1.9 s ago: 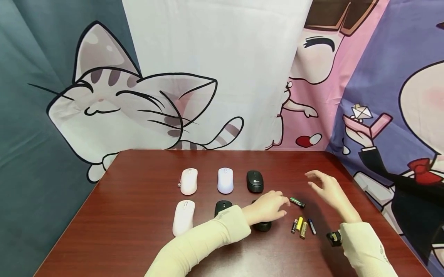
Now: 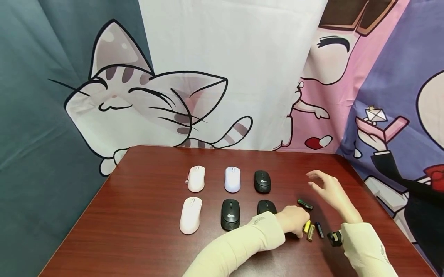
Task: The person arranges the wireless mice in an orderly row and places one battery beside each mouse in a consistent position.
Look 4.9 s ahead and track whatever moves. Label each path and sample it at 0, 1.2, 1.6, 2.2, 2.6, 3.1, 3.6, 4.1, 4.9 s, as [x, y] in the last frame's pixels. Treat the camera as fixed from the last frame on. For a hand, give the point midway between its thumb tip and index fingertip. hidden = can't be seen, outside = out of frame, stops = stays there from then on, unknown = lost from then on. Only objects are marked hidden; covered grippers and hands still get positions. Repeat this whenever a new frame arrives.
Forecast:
black battery: hidden [272, 201] [259, 192] [234, 183] [226, 180] [223, 174] [219, 173] [219, 172] hidden
left hand: [302, 234] [273, 206] [260, 197] [235, 187] [227, 182] [223, 178] [220, 177] [218, 177] [222, 178]
right hand: [310, 180] [296, 172] [286, 169] [262, 172] [249, 171] [237, 173] [229, 177] stops

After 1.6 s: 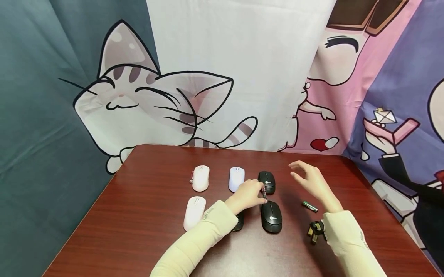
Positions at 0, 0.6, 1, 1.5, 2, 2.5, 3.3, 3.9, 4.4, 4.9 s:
black battery: [264, 193] [238, 183] [230, 180] [227, 174] [223, 173] [223, 172] hidden hidden hidden hidden
left hand: [264, 198] [239, 187] [231, 183] [227, 178] [224, 177] [223, 177] [226, 178] stops
right hand: [291, 170] [267, 173] [254, 172] [241, 173] [234, 178] stops

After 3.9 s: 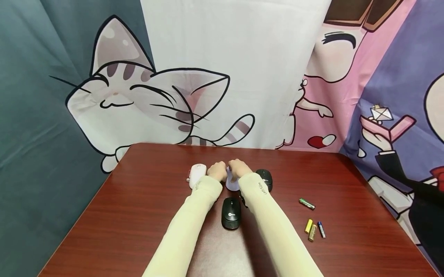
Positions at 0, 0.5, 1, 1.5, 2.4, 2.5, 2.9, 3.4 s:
left hand: [223, 176] [223, 176] [223, 177] [222, 173] [230, 174] [232, 175] [244, 179] [274, 196]
right hand: [230, 176] [230, 176] [230, 177] [229, 172] [243, 160] [248, 160] [265, 162] [292, 164]

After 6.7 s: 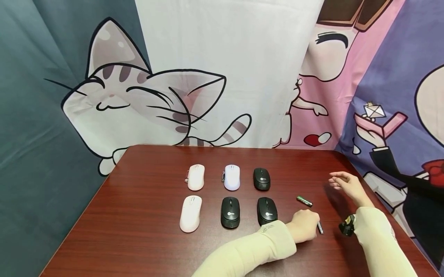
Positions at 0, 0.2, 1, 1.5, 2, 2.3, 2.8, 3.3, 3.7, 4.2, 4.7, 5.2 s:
left hand: [315, 234] [313, 231] [293, 202] [272, 186] [253, 182] [249, 182] [245, 182] [245, 181] [251, 179] [252, 178] [255, 173] [256, 171]
right hand: [334, 177] [330, 175] [320, 172] [317, 171] [306, 169] [289, 170] [266, 172] [258, 177] stops

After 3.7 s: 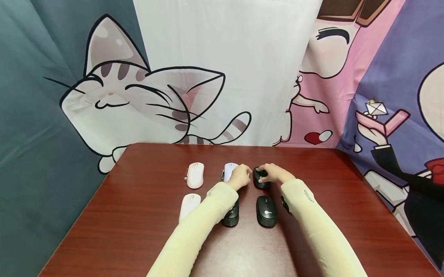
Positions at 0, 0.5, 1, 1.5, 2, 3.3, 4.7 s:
left hand: [250, 178] [252, 176] [255, 172] [256, 169] [255, 171] [257, 168] [302, 210]
right hand: [258, 178] [259, 178] [259, 178] [259, 177] [258, 178] [269, 163] [311, 172]

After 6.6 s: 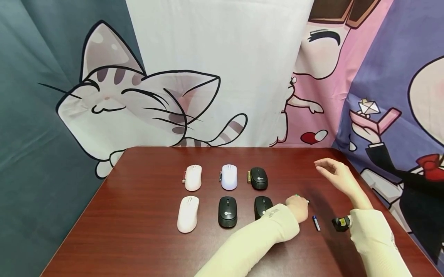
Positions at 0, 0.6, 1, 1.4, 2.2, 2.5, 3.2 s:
yellow battery: hidden hidden hidden [277, 211] [235, 213] [219, 213] [180, 208]
right hand: [317, 167] [309, 165] [300, 164] [289, 160] [252, 163] [241, 163] [194, 195]

